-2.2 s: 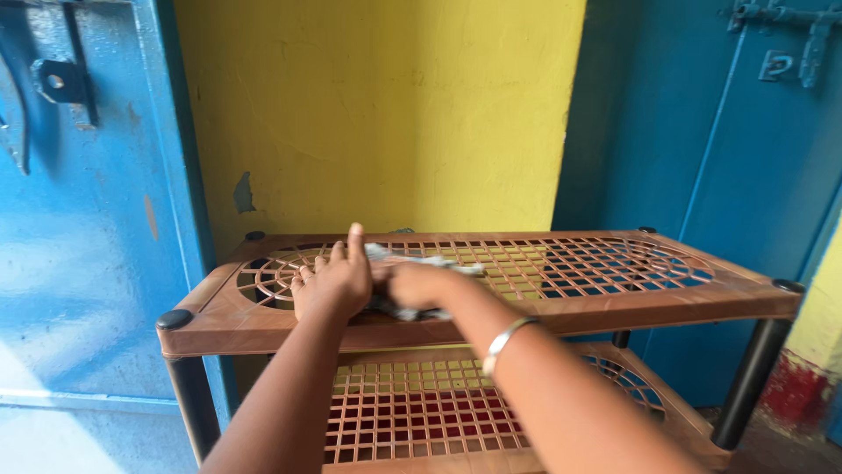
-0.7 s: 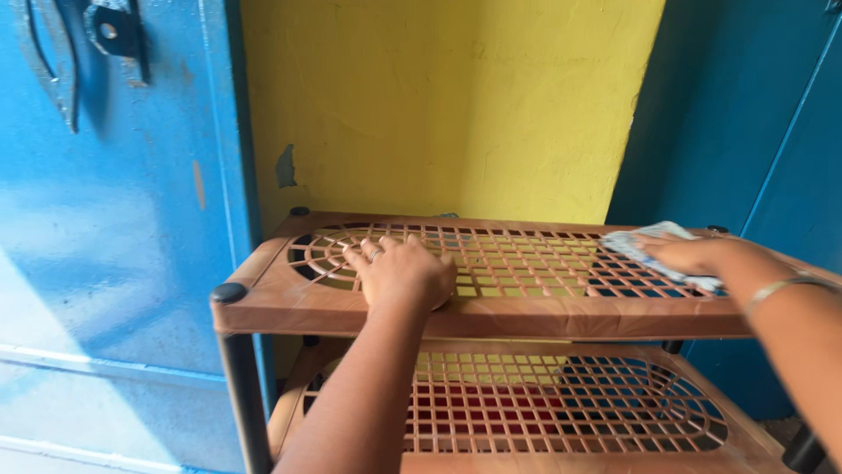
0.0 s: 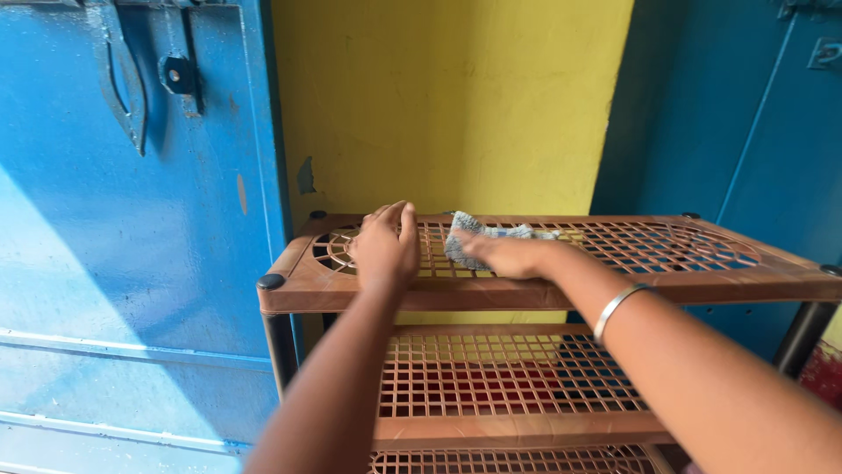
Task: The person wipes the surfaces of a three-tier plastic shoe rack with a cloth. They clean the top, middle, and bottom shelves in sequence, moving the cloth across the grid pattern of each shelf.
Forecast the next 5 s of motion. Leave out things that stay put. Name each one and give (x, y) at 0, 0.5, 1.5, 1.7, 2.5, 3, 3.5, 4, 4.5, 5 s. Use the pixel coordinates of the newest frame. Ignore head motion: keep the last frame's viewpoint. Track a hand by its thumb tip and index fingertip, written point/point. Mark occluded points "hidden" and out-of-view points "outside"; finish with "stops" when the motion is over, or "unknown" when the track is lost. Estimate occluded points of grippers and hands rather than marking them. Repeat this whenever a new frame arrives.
grey checked cloth with blue stripes: (484, 242) (558, 264) (437, 246) (348, 262) (464, 212) (348, 230) (535, 237) (397, 271) (703, 277) (583, 340)
left hand: (409, 205)/(401, 202) (317, 249)/(298, 241) (299, 226)/(293, 230) (290, 222)/(279, 224) (301, 220)/(280, 219) (296, 224)/(279, 219) (296, 228)/(283, 251) (301, 264)/(292, 258) (314, 295)/(258, 263) (486, 402)/(455, 353)
right hand: (469, 246)/(458, 231) (531, 249)/(538, 256) (415, 245)/(405, 237) (320, 258)/(307, 248) (437, 217)/(447, 206) (308, 256)/(304, 244) (513, 239)/(509, 223) (380, 300)/(365, 255) (689, 276)/(693, 256) (614, 337)/(602, 322)

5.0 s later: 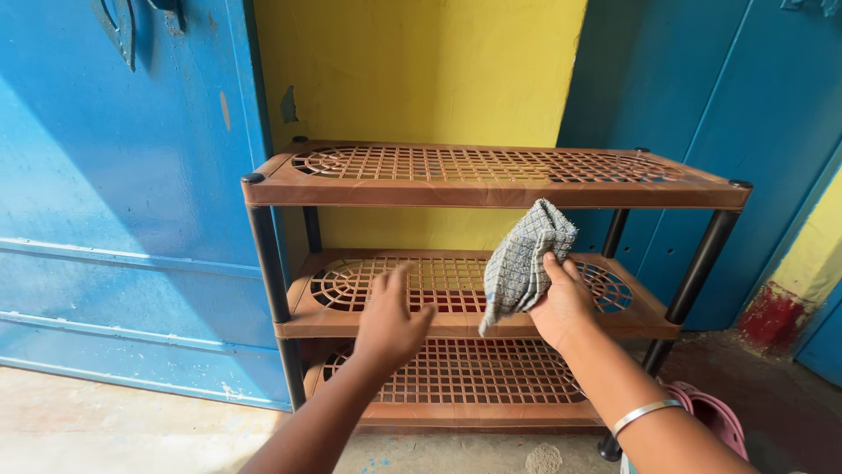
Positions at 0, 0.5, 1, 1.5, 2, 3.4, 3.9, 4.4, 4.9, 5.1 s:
grey checked cloth with blue stripes: (524, 261) (468, 289) (466, 301) (455, 302) (454, 303) (363, 309) (332, 299) (339, 275) (327, 306) (335, 284)
left hand: (432, 307)/(409, 268) (472, 290)/(468, 288) (418, 264)/(418, 269) (436, 259)/(446, 269) (434, 257)/(447, 266) (313, 265)/(315, 256) (270, 289)/(259, 291) stops
right hand: (549, 256)/(541, 245) (499, 256)/(473, 256) (514, 276)/(516, 266) (456, 288)/(456, 267) (490, 269)/(492, 247) (314, 325)/(324, 314) (304, 310)/(296, 298) (313, 279)/(321, 276) (310, 315)/(292, 309) (311, 289)/(305, 279)

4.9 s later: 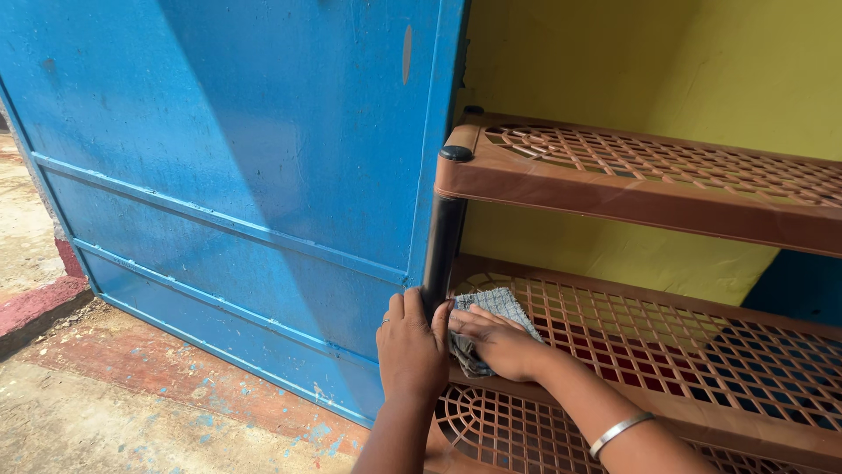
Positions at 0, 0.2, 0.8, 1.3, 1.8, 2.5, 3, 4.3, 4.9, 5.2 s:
grey checked cloth with blue stripes: (489, 327) (490, 297) (512, 275) (507, 329) (507, 263) (545, 333) (552, 316) (631, 366) (593, 284) (596, 283)
left hand: (446, 302)/(423, 296) (442, 301)/(420, 294) (440, 298)/(415, 287) (441, 300)/(415, 289) (434, 306)/(410, 284) (450, 335)/(405, 296) (535, 349)/(513, 319) (563, 355)/(555, 321) (575, 351)/(561, 318) (574, 345)/(560, 312)
right hand: (469, 334)/(442, 320) (461, 297)/(450, 282) (491, 277)/(495, 265) (497, 339)/(493, 314) (504, 264)/(522, 254) (535, 340)/(532, 315) (535, 321)/(542, 296) (609, 364)/(605, 335) (580, 282)/(589, 264) (580, 274)/(592, 257)

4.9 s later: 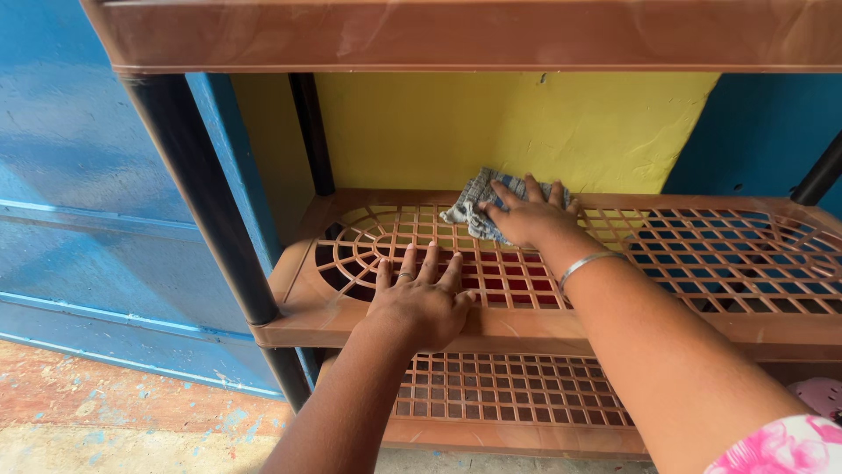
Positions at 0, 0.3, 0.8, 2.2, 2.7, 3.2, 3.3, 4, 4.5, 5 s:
grey checked cloth with blue stripes: (500, 205) (504, 203) (591, 323) (636, 323) (575, 219) (607, 241) (630, 269) (615, 319) outside (651, 306)
left hand: (468, 291)/(456, 252) (467, 284)/(455, 246) (502, 276)/(478, 238) (542, 279)/(509, 238) (562, 281)/(528, 238) (559, 279)/(530, 239) (559, 276)/(533, 235) (559, 257)/(521, 237) (569, 273)/(528, 229) (600, 238)/(562, 220)
right hand: (483, 206)/(495, 182) (484, 195)/(499, 174) (580, 321)/(560, 283) (622, 325)/(581, 290) (569, 210)/(559, 180) (593, 237)/(578, 210) (618, 265)/(596, 237) (591, 365)/(586, 299) outside (628, 311)/(611, 272)

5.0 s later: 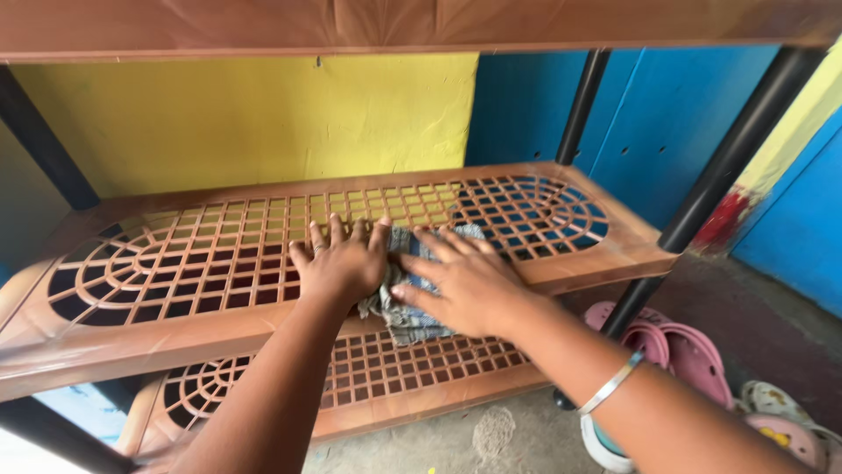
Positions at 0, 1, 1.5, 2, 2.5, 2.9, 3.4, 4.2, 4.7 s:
grey checked cloth with blue stripes: (428, 283) (454, 233) (461, 197) (512, 186) (564, 209) (576, 242) (675, 285) (737, 121) (667, 223)
left hand: (382, 228)/(361, 216) (383, 228)/(355, 205) (388, 240)/(355, 208) (388, 241)/(347, 212) (386, 234)/(350, 209) (452, 234)/(405, 213) (561, 249)/(521, 215) stops
right hand: (401, 292)/(399, 258) (433, 234)/(437, 205) (435, 194)/(437, 177) (498, 179)/(503, 157) (564, 208)/(576, 187) (597, 248)/(586, 232) (709, 315)/(720, 289) (719, 114)/(832, 77) (671, 227)/(705, 215)

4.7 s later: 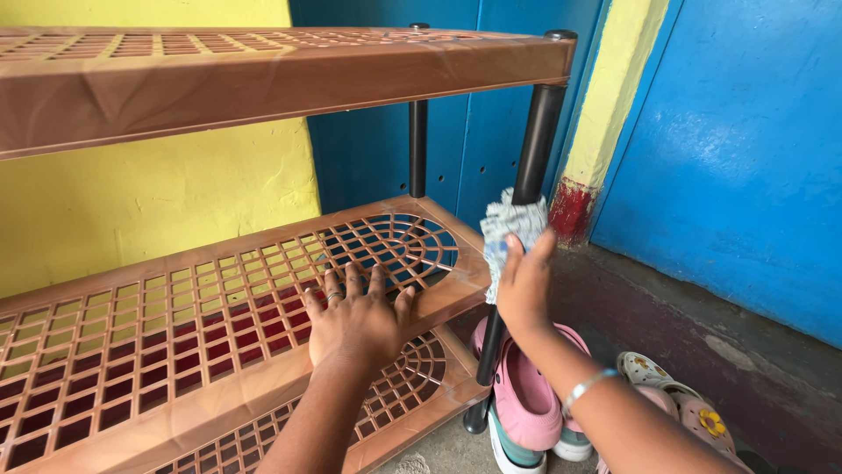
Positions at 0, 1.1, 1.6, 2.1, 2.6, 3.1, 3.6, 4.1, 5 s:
grey checked cloth with blue stripes: (510, 237) (416, 280) outside (87, 460) outside hidden hidden outside (137, 419)
left hand: (407, 288)/(373, 261) (176, 328)/(158, 281) outside outside outside unknown
right hand: (513, 241)/(539, 225) (391, 266)/(384, 262) outside outside/(35, 421) outside unknown

